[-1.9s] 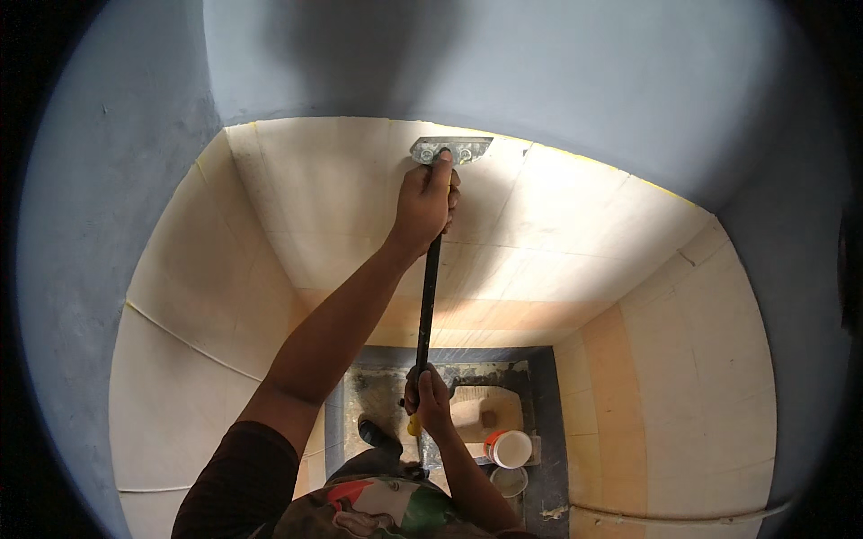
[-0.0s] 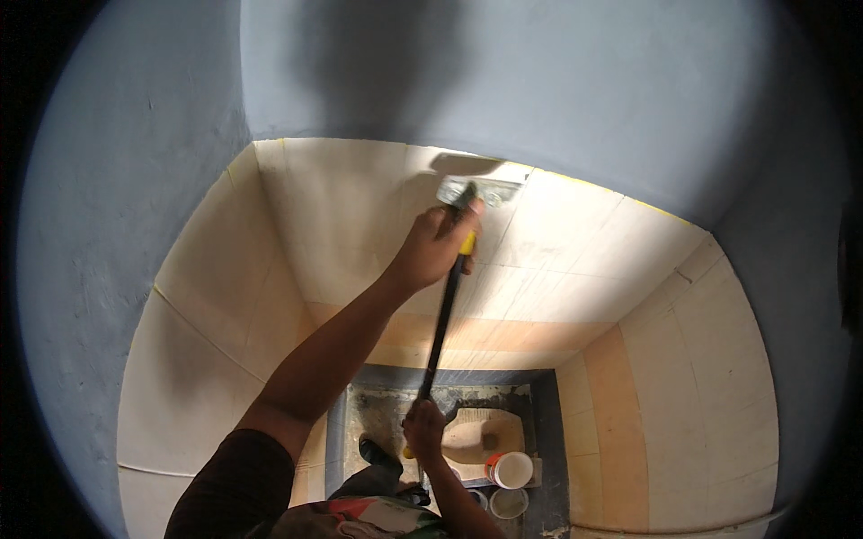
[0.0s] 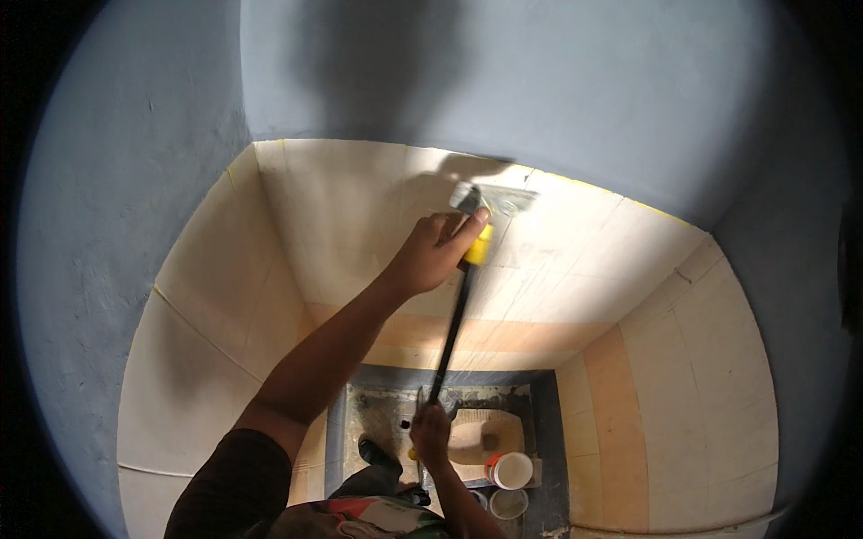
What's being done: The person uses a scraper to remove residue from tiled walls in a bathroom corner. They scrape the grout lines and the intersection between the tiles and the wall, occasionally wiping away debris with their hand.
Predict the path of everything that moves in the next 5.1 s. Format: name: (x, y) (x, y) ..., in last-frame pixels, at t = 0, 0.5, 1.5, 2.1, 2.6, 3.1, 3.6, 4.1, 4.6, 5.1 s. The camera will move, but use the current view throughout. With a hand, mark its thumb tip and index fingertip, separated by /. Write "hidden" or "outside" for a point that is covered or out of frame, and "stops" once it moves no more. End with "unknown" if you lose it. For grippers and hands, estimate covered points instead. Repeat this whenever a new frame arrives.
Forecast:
long-handled metal scraper with black and yellow handle: (489, 205) (690, 336) (515, 286) (521, 209) (508, 201) (503, 194) (499, 191) (495, 187) (496, 186) (485, 188)
left hand: (480, 211)/(468, 241) (529, 279)/(552, 224) (540, 347)/(552, 358) (516, 214)/(525, 226) (507, 204)/(511, 211) (503, 198)/(507, 208) (500, 197)/(504, 202) (498, 192)/(501, 200) (498, 190)/(501, 197) (486, 198)/(489, 204)
right hand: (423, 406)/(420, 418) (545, 463)/(524, 467) (459, 495)/(453, 471) (493, 333)/(519, 295) (500, 254)/(513, 221) (503, 231)/(512, 197) (496, 233)/(506, 196) (495, 236)/(505, 194) (496, 235)/(506, 192) (491, 227)/(494, 195)

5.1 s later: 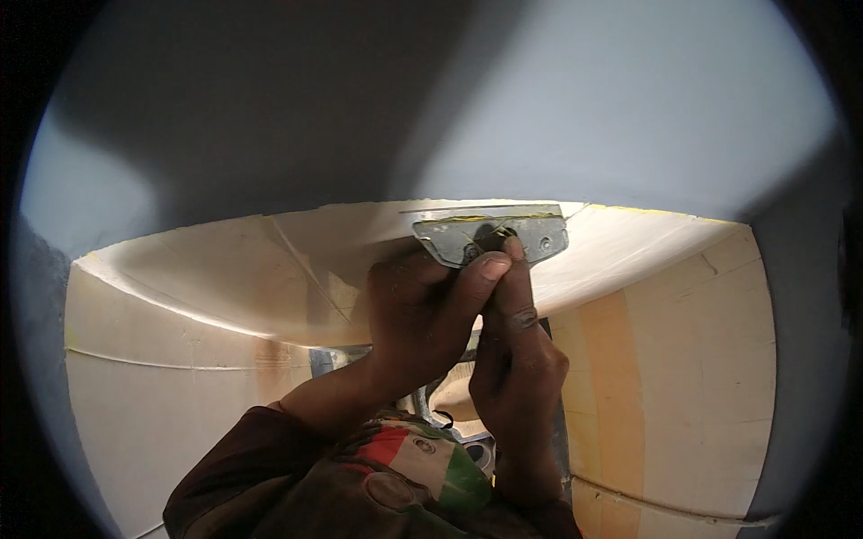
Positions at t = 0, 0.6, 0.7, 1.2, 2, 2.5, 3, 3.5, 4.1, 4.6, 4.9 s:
long-handled metal scraper with black and yellow handle: (488, 230) (479, 237) (475, 231) (476, 234) (467, 244) (472, 245) (473, 246) (475, 247) (494, 230) (484, 233) (492, 240)
left hand: (493, 267)/(497, 266) (489, 267)/(492, 269) (487, 266)/(490, 268) (487, 268)/(490, 267) (477, 278)/(477, 271) (486, 278)/(486, 270) (491, 272)/(483, 265) (490, 279)/(487, 270) (504, 263)/(511, 260) (490, 269)/(499, 267) (501, 274)/(506, 266)
right hand: (501, 313)/(508, 248) (479, 323)/(505, 251) (478, 323)/(503, 251) (473, 328)/(504, 250) (461, 337)/(493, 253) (471, 347)/(500, 260) (474, 345)/(505, 255) (471, 351)/(505, 262) (508, 341)/(523, 262) (484, 344)/(519, 252) (500, 340)/(519, 263)

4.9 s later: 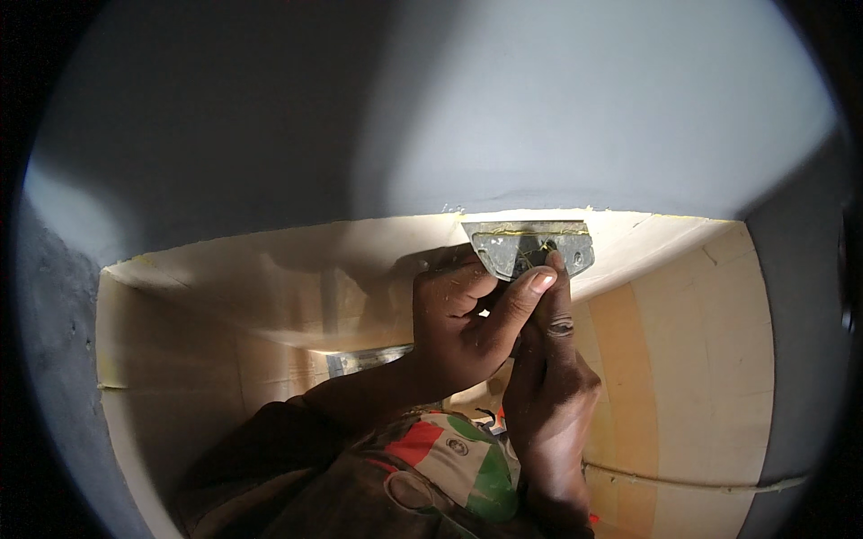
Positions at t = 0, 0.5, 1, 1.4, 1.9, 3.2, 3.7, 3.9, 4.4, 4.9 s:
long-handled metal scraper with black and yellow handle: (529, 245) (631, 302) (680, 358) (648, 308) (619, 229) (625, 216) (632, 207) (623, 231) (618, 228) (648, 235)
left hand: (541, 275)/(544, 268) (416, 366)/(417, 288) (595, 357)/(620, 277) (535, 363)/(559, 342) (510, 378)/(516, 361) (466, 316)/(442, 290) (461, 317)/(438, 286) (468, 318)/(441, 285) (477, 321)/(450, 288) (461, 316)/(437, 289)
right hand: (537, 333)/(551, 264) (618, 365)/(649, 308) (642, 402)/(662, 375) (624, 366)/(660, 322) (610, 291)/(638, 245) (616, 278)/(646, 229) (619, 268)/(654, 224) (610, 280)/(642, 236) (606, 285)/(635, 237) (635, 274)/(664, 235)

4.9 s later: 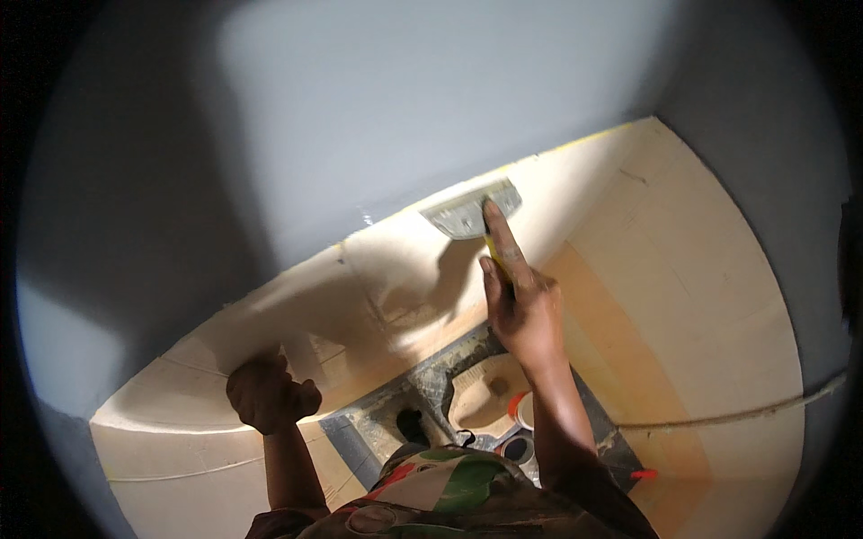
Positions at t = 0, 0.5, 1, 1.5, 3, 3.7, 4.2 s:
long-handled metal scraper with black and yellow handle: (473, 210) (477, 206) (494, 179) (494, 187) (634, 298) (639, 405) (540, 319)
left hand: (307, 377)/(279, 361) (308, 380)/(277, 363) (311, 372)/(279, 355) (309, 376)/(277, 360) (472, 282)/(429, 205) (484, 420)/(467, 414) (433, 383)/(433, 383)
right hand: (484, 259)/(490, 201) (487, 260)/(499, 198) (510, 247)/(523, 184) (509, 245)/(520, 186) (618, 336)/(638, 300) (619, 434)/(644, 411) (538, 358)/(561, 313)

